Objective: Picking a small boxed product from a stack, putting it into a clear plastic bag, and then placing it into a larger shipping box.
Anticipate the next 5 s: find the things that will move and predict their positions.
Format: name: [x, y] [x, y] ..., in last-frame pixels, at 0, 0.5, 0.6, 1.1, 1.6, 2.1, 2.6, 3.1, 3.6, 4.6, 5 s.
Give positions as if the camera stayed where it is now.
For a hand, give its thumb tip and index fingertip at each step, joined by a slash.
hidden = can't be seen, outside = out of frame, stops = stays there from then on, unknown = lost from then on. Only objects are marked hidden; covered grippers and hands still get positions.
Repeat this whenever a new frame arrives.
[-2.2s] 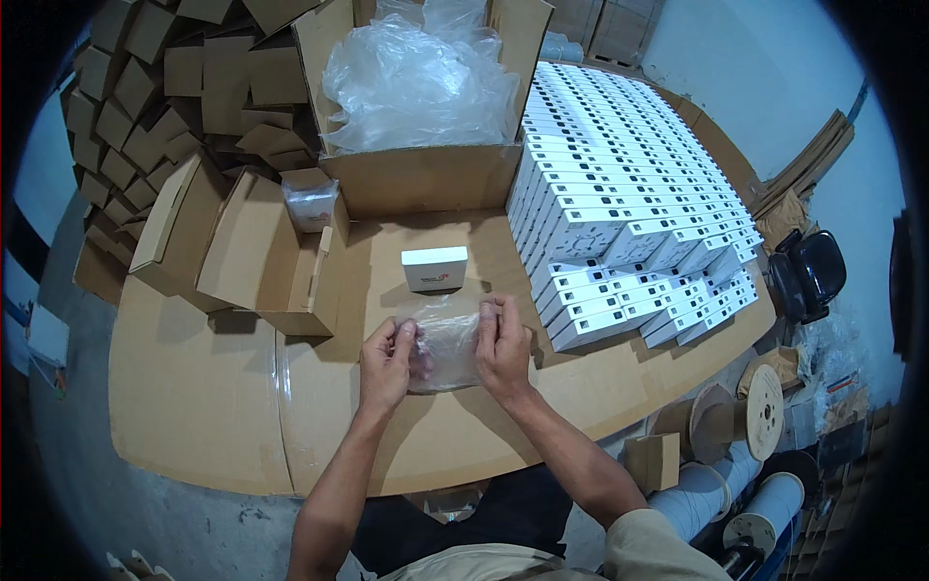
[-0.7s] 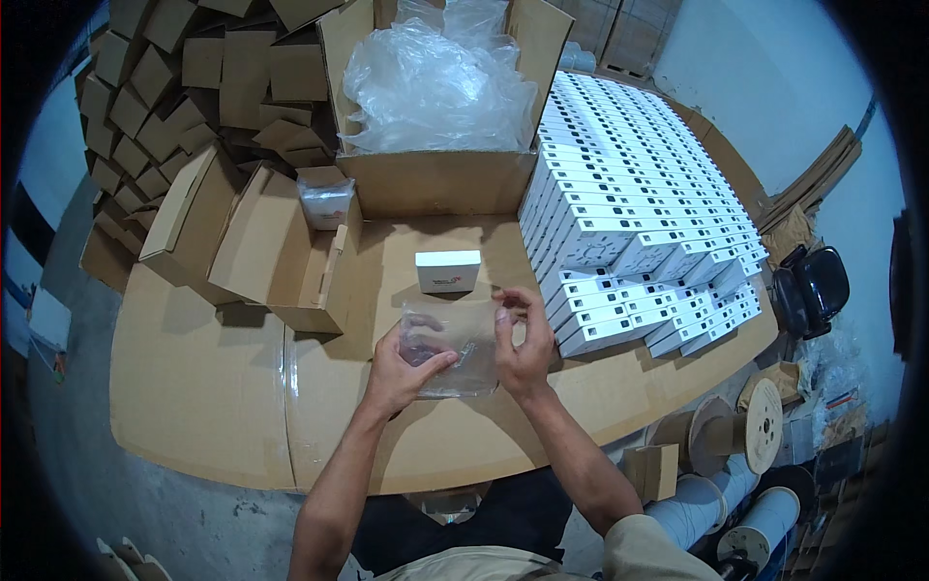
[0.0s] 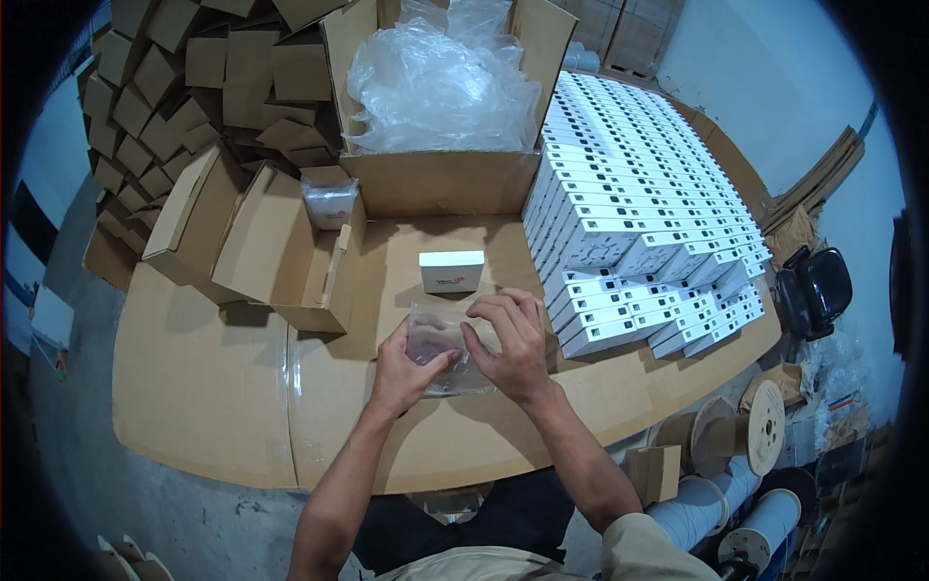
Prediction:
small white box with red logo: [451, 272] [451, 272] [451, 272] [451, 272] [451, 272] [451, 272] [457, 268] [469, 243] [467, 275] [445, 287] [444, 310]
clear plastic bag: [450, 350] [445, 352] [437, 349] [445, 352] [449, 348] [454, 339] [450, 335] [448, 336] [450, 339] [445, 317] [442, 303]
left hand: [457, 352]/[441, 329] [456, 352]/[432, 321] [459, 357]/[431, 317] [465, 373]/[438, 316] [463, 378]/[445, 322] [458, 375]/[440, 317] [454, 372]/[432, 315] [453, 374]/[433, 317] [453, 373]/[432, 319] [416, 290]/[426, 293] [399, 281]/[416, 268]
right hand: [470, 329]/[474, 312] [451, 337]/[452, 318] [451, 338]/[449, 321] [460, 345]/[454, 334] [454, 332]/[454, 320] [526, 257]/[502, 247] [482, 279]/[481, 252] [499, 264]/[506, 258] [501, 273]/[509, 265] [479, 278]/[476, 276] [486, 273]/[485, 267]

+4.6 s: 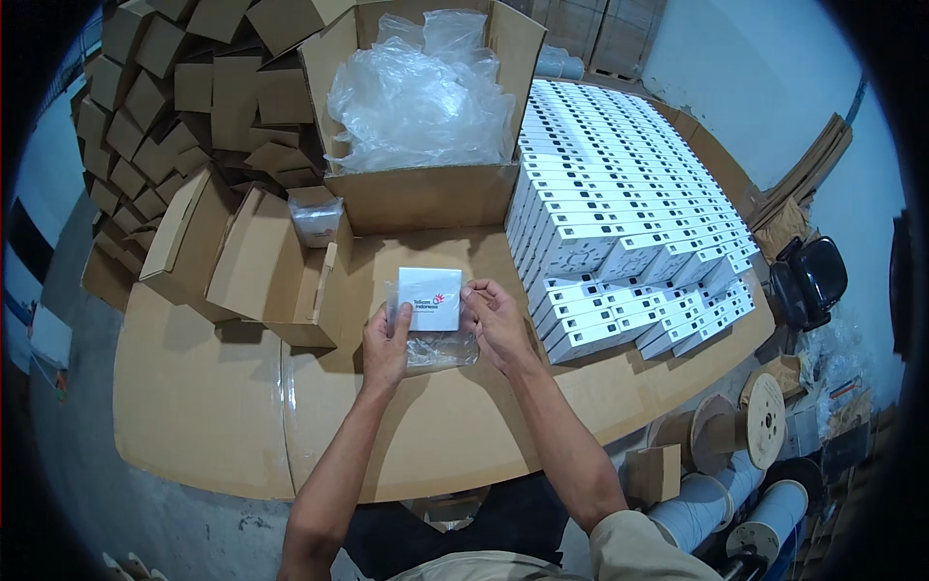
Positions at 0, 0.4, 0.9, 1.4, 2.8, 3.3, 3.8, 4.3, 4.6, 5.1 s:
small white box with red logo: [430, 299] [428, 322] [425, 318] [430, 327] [437, 328] [443, 327] [432, 329] [434, 312] [415, 251] [334, 191]
clear plastic bag: [433, 328] [428, 315] [425, 310] [430, 324] [434, 326] [442, 325] [431, 327] [431, 311] [412, 249] [332, 189]
left hand: [402, 303]/[414, 306] [385, 295]/[402, 282] [383, 294]/[397, 273] [419, 318]/[420, 310] [403, 312]/[390, 311] [429, 332]/[423, 315] [429, 330]/[419, 308] [418, 347]/[392, 307] [426, 412]/[395, 365] [424, 428]/[397, 382]
right hand: [463, 289]/[461, 287] [470, 284]/[469, 278] [448, 308]/[449, 282] [452, 318]/[449, 311] [454, 326]/[447, 307] [454, 326]/[449, 308] [456, 325]/[450, 306] [456, 310]/[452, 294] [449, 262]/[452, 248] [364, 202]/[364, 188]

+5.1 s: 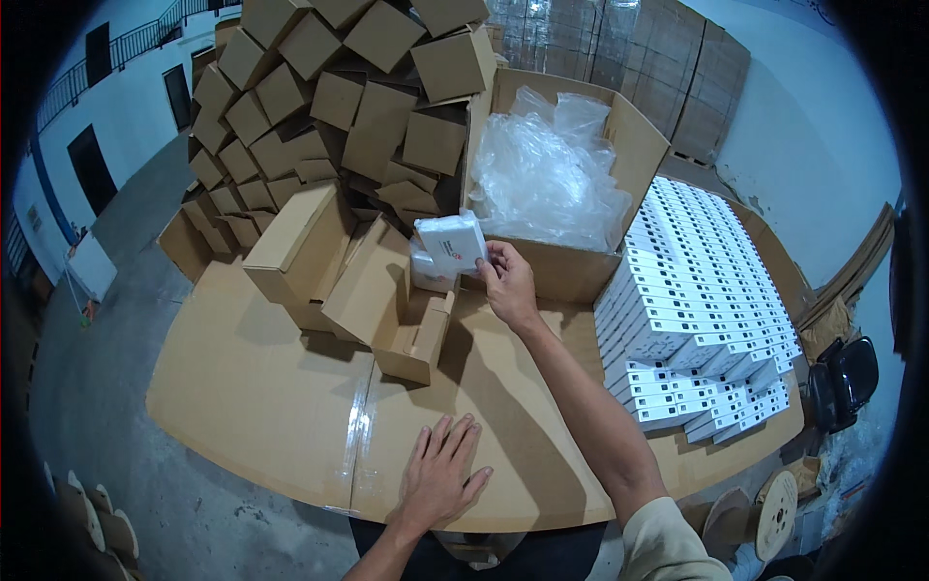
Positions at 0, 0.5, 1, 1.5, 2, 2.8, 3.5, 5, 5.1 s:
small white box with red logo: [451, 244] [430, 260] [422, 270] [429, 274] stops
clear plastic bag: [450, 243] [429, 259] [419, 267] [427, 271] stops
small white box with red logo: hidden hidden hidden hidden hidden hidden [761, 386] [528, 379] [524, 372]
left hand: [488, 472]/[473, 427] [487, 471]/[473, 428] [485, 471]/[472, 428] [488, 471]/[474, 426] [484, 470]/[471, 427] [472, 462]/[460, 422] unknown
right hand: [475, 261]/[477, 248] [456, 258]/[453, 243] [441, 276]/[438, 256] [448, 273]/[449, 268] [458, 297]/[464, 270] [758, 352]/[772, 329] [766, 394]/[779, 372] [545, 391]/[543, 367] [543, 384]/[542, 361]

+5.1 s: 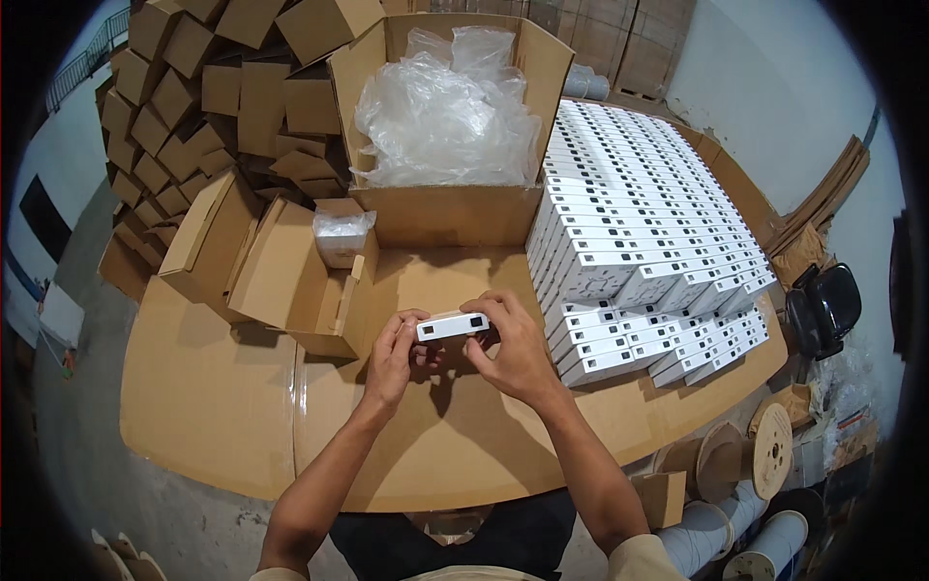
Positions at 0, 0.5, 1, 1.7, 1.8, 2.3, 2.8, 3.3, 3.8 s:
small white box with red logo: [451, 328] [456, 296] [457, 304] stops
clear plastic bag: hidden hidden hidden hidden hidden [420, 154] [417, 184] [460, 361] [458, 365]
left hand: [408, 317]/[427, 315] [431, 317]/[424, 290] [430, 323]/[428, 297] [433, 300]/[430, 265] [432, 254]/[422, 215] [420, 173]/[410, 143] [398, 179]/[390, 163] [441, 353]/[437, 341] [413, 336]/[427, 342]
right hand: [475, 340]/[469, 314] [482, 317]/[494, 290] [485, 324]/[496, 293] [487, 335]/[499, 308] [486, 337]/[497, 309] [486, 338]/[497, 308] [487, 342]/[500, 314] [522, 335]/[504, 335] [482, 350]/[482, 352]

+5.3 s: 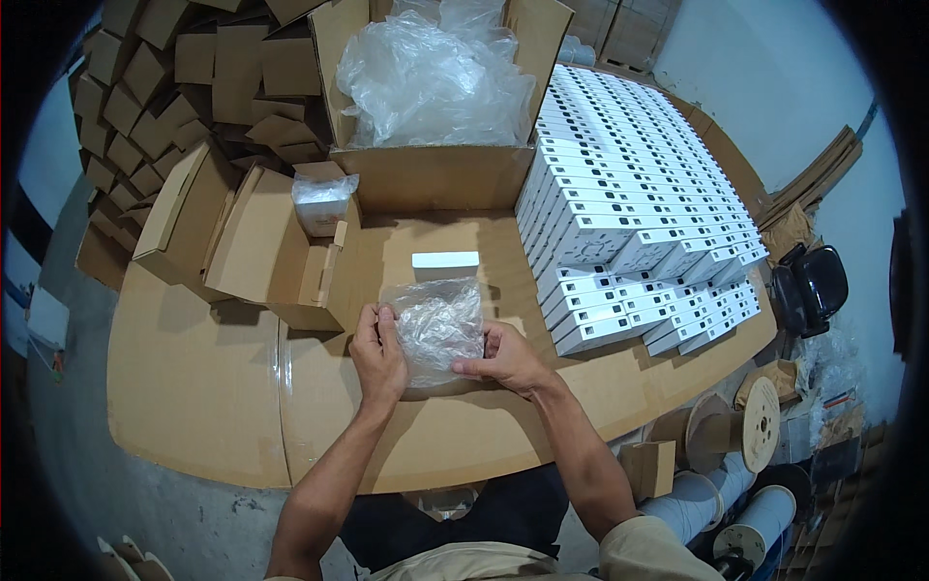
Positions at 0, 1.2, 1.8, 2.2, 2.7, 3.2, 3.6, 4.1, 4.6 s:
small white box with red logo: [446, 269] [446, 269] [446, 269] [446, 269] [446, 269] [446, 269] [446, 269] [454, 253] [458, 255]
clear plastic bag: [434, 333] [446, 348] [439, 349] [438, 354] [443, 355] [443, 350] [446, 336] [437, 333] [431, 331]
left hand: [384, 307]/[392, 320] [450, 345]/[435, 317] [450, 343]/[432, 319] [449, 348]/[427, 318] [457, 370]/[428, 320] [454, 370]/[430, 318] [451, 366]/[424, 312] [444, 361]/[418, 305] [440, 358]/[414, 303]
right hand: [452, 354]/[449, 341] [490, 304]/[480, 310] [473, 330]/[474, 319] [455, 341]/[454, 322] [446, 341]/[449, 338] [448, 344]/[441, 325] [501, 269]/[487, 240] [479, 270]/[482, 247] [491, 267]/[501, 260]

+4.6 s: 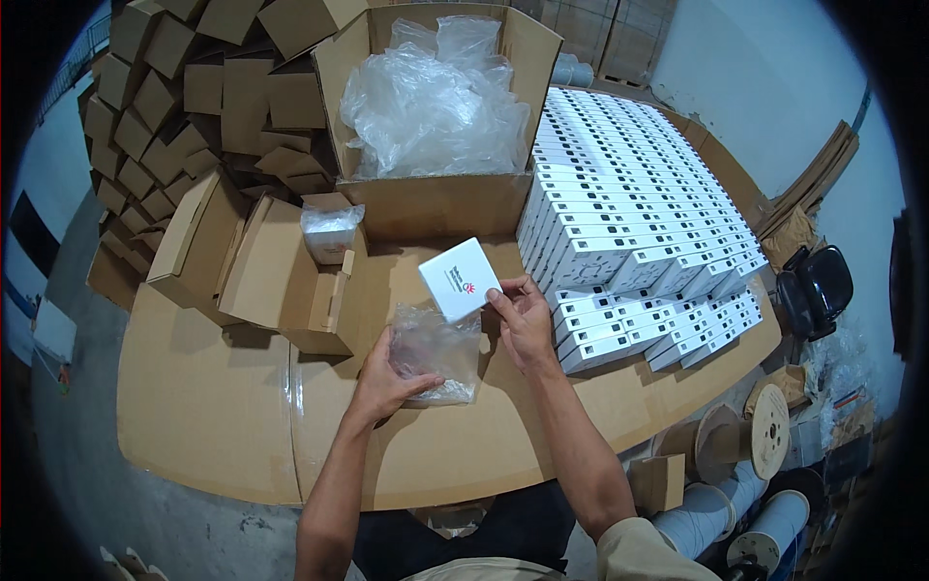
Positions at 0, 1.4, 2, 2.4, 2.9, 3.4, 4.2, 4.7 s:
small white box with red logo: [460, 280] [439, 314] [445, 333] [442, 323] [444, 331] [446, 330] stops
clear plastic bag: [436, 354] [439, 340] [445, 324] [439, 316] [443, 326] [442, 324] [442, 325] [449, 328]
left hand: [444, 380]/[419, 327] [410, 312]/[423, 314] [398, 306]/[414, 292] [420, 316]/[418, 294] [427, 326]/[428, 319] [424, 317]/[409, 327] [421, 316]/[407, 324] [434, 335]/[437, 319]
right hand: [493, 291]/[502, 284] [477, 299]/[477, 296] [486, 300]/[486, 294] [479, 309]/[479, 288] [464, 327]/[458, 318] [468, 322]/[479, 324] [467, 330]/[461, 314] [466, 329]/[462, 313]

